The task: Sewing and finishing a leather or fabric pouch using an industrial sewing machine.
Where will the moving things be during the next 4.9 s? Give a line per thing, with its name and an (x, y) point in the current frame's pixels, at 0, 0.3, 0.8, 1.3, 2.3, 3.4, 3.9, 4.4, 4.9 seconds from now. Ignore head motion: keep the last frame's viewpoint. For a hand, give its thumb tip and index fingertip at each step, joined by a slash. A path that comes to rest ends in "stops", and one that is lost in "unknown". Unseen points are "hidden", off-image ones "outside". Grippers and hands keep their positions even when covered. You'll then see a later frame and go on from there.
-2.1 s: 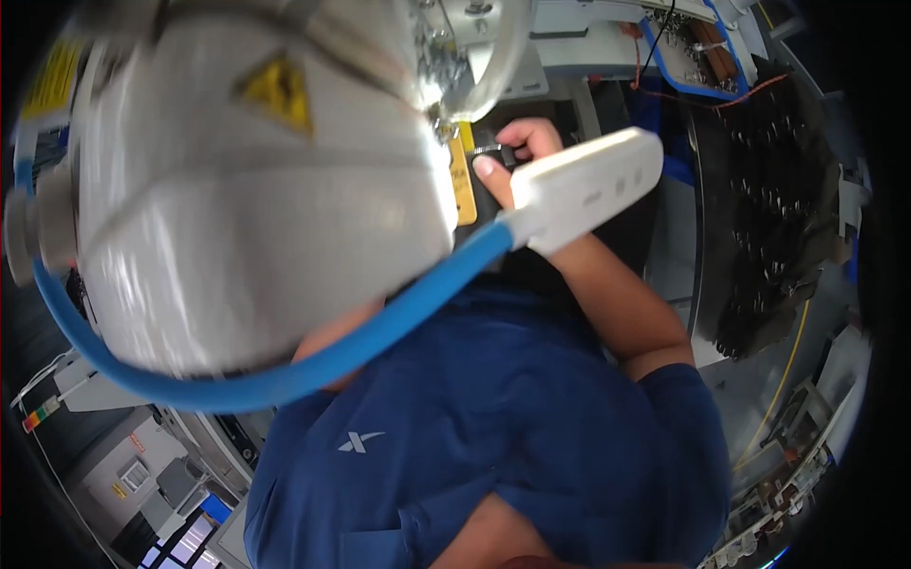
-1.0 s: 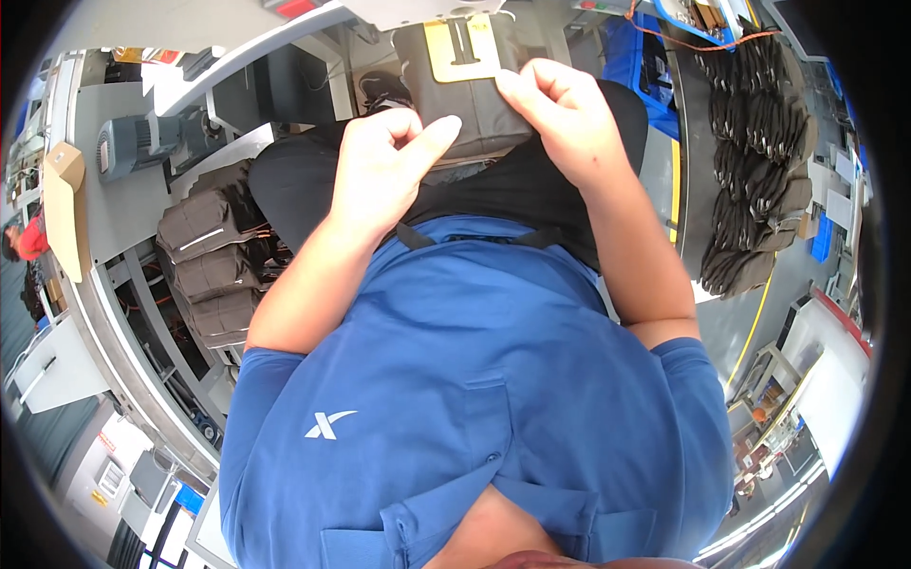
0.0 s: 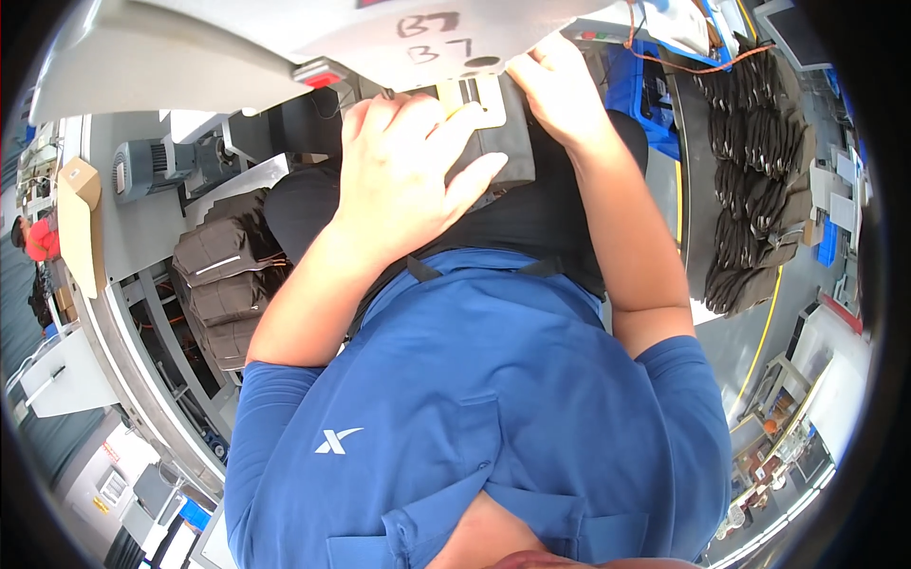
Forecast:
dark brown zippered pouch with plaid lining: (495, 145) (498, 146) (497, 152) (483, 142) (483, 142) (531, 132) hidden hidden hidden
left hand: (488, 161)/(481, 115) (489, 157)/(486, 115) (476, 140)/(458, 109) (430, 72)/(426, 51) (387, 85)/(372, 80) (448, 153)/(467, 123) (428, 122)/(441, 102) (383, 107)/(404, 85) (383, 106)/(406, 80)
right hand: (493, 48)/(502, 57) (497, 51)/(507, 59) (497, 94)/(491, 77) (532, 48)/(534, 34) (527, 56)/(519, 33) (510, 268)/(599, 70) (555, 100)/(543, 68) (541, 108)/(521, 67) (531, 110)/(520, 82)

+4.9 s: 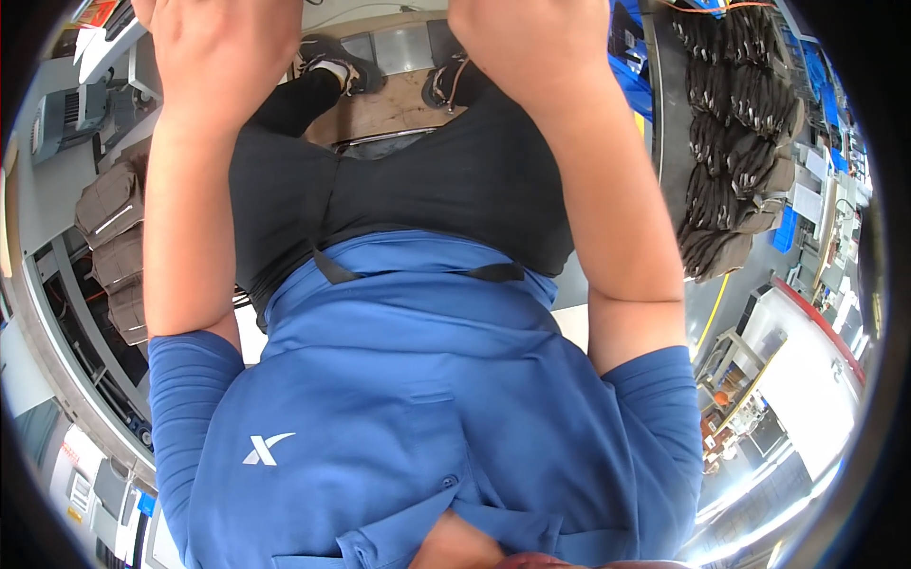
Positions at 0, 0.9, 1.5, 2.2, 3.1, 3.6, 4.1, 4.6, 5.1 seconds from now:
dark brown zippered pouch with plaid lining: hidden hidden hidden (393, 10) outside outside outside outside outside
left hand: outside outside outside (200, 113)/(261, 1) (352, 42)/(320, 81) (351, 50)/(321, 93) (336, 19)/(313, 38) outside outside
right hand: outside outside outside outside (435, 23)/(482, 60) (444, 8)/(482, 51) outside/(480, 25) outside outside

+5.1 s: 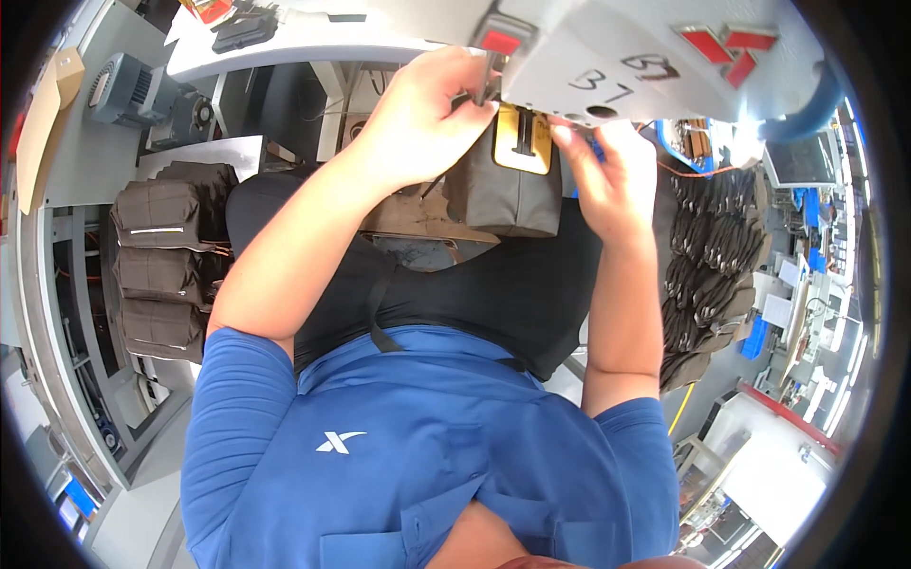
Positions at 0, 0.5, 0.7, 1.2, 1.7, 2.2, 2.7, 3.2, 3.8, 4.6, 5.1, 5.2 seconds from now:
left hand: (486, 106)/(476, 96) (500, 116)/(478, 113) (494, 116)/(475, 113) (485, 113)/(504, 101) (462, 124)/(476, 111) (459, 127)/(475, 110) (456, 120)/(471, 104) (433, 104)/(450, 93) (451, 108)/(463, 88) (482, 114)/(496, 114) (474, 125)/(492, 116) (477, 121)/(493, 117)
right hand: (550, 134)/(555, 126) (544, 172)/(538, 154) (533, 177)/(532, 151) (510, 185)/(519, 160) (499, 189)/(507, 154) (499, 197)/(512, 165) (507, 194)/(518, 164) (511, 188)/(522, 156) (515, 190)/(522, 158) (498, 199)/(517, 156) stops

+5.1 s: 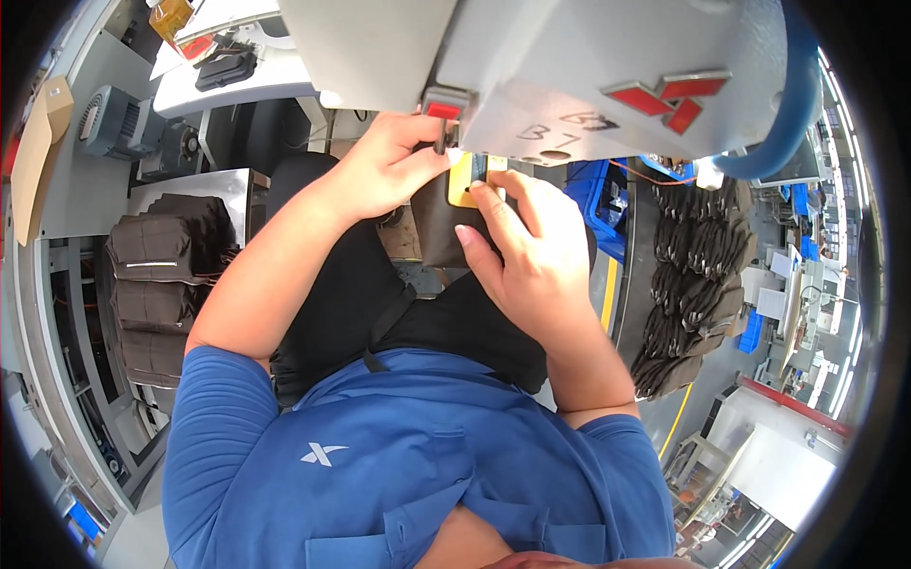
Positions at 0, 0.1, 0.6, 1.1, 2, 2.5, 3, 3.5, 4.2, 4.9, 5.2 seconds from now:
dark brown zippered pouch with plaid lining: (441, 225) (441, 225) (441, 225) (441, 225) (441, 225) (488, 225) (501, 230) (460, 306) (447, 307) (450, 331) (450, 339)
left hand: (446, 158)/(464, 147) (449, 154)/(465, 148) (445, 149)/(454, 133) (401, 145)/(413, 126) (424, 178)/(423, 129) (447, 251)/(455, 227) (459, 269)/(464, 246) (435, 361)/(442, 341) (429, 362)/(433, 339) (446, 400)/(444, 373) (444, 410)/(442, 383)
right hand: (470, 232)/(483, 192) (471, 232)/(484, 192) (475, 223)/(491, 177) (477, 219)/(499, 174) (484, 237)/(505, 213) (496, 210)/(505, 238) (512, 229)/(523, 255) (584, 110)/(599, 102) (586, 134)/(588, 126) (514, 253)/(517, 217) (503, 252)/(503, 221)

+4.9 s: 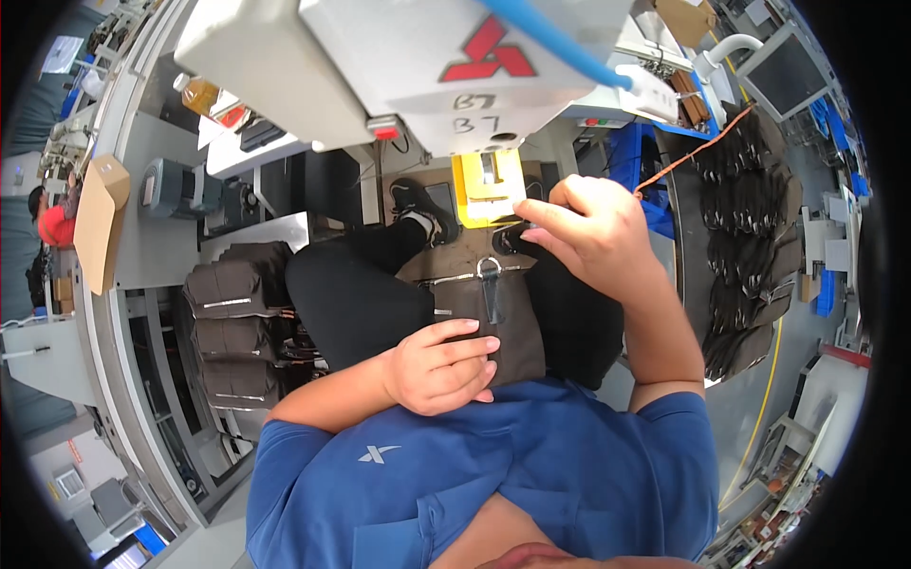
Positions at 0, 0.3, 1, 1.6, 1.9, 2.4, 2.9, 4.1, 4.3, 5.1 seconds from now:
dark brown zippered pouch with plaid lining: (487, 324) (490, 332) (485, 336) (496, 334) (490, 353) (484, 375) (477, 382) (417, 330) (449, 319) (460, 340)
small thread snips on an orange cord: (510, 202) (495, 210) (633, 131) (620, 79) (620, 79) hidden hidden hidden hidden hidden
left hand: (493, 392)/(488, 365) (492, 402)/(487, 376) (483, 401)/(481, 381) (488, 398)/(492, 369) (475, 327)/(481, 292) (465, 313)/(459, 327) (454, 317)/(449, 329) (313, 279)/(332, 288) (396, 289)/(390, 299) (385, 334)/(420, 269)
right hand: (535, 243)/(527, 209) (523, 245)/(512, 215) (617, 125)/(626, 110) (510, 308)/(515, 300) (496, 340)/(511, 320) (514, 344)/(502, 328) (509, 352)/(512, 328) (515, 345)/(520, 328) (510, 372)/(511, 361) (513, 411)/(514, 397)

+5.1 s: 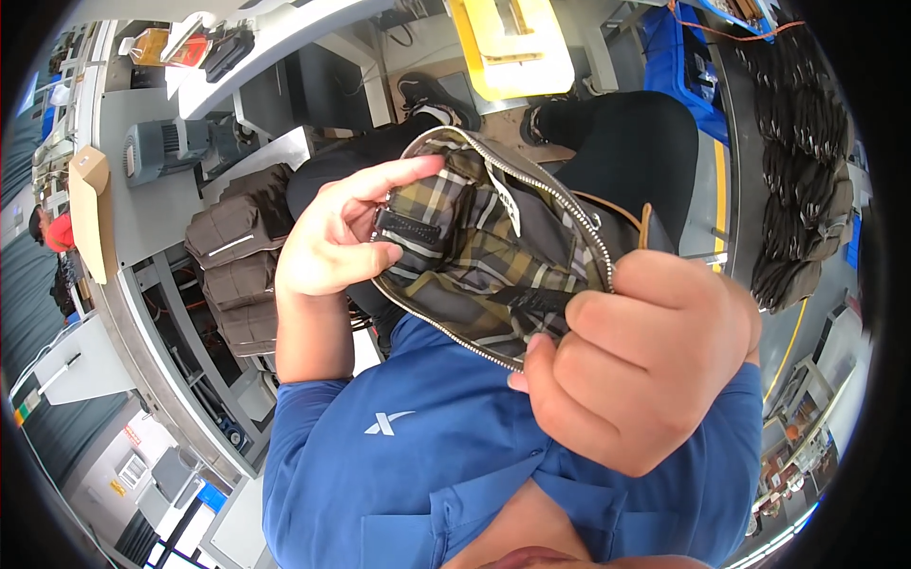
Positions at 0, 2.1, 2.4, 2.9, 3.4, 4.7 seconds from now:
dark brown zippered pouch with plaid lining: (491, 256) (479, 267) (472, 265) (471, 253) (471, 248) (501, 269)
left hand: (392, 256)/(431, 165) (408, 220)/(397, 167) (396, 237)/(383, 170) (354, 221)/(373, 141) (368, 219)/(386, 138) (431, 215)/(490, 191)
right hand: (564, 359)/(567, 347) (444, 235)/(474, 228) (470, 236)/(470, 227) (519, 333)/(511, 275) (501, 331)/(500, 291) (469, 189)/(493, 178)

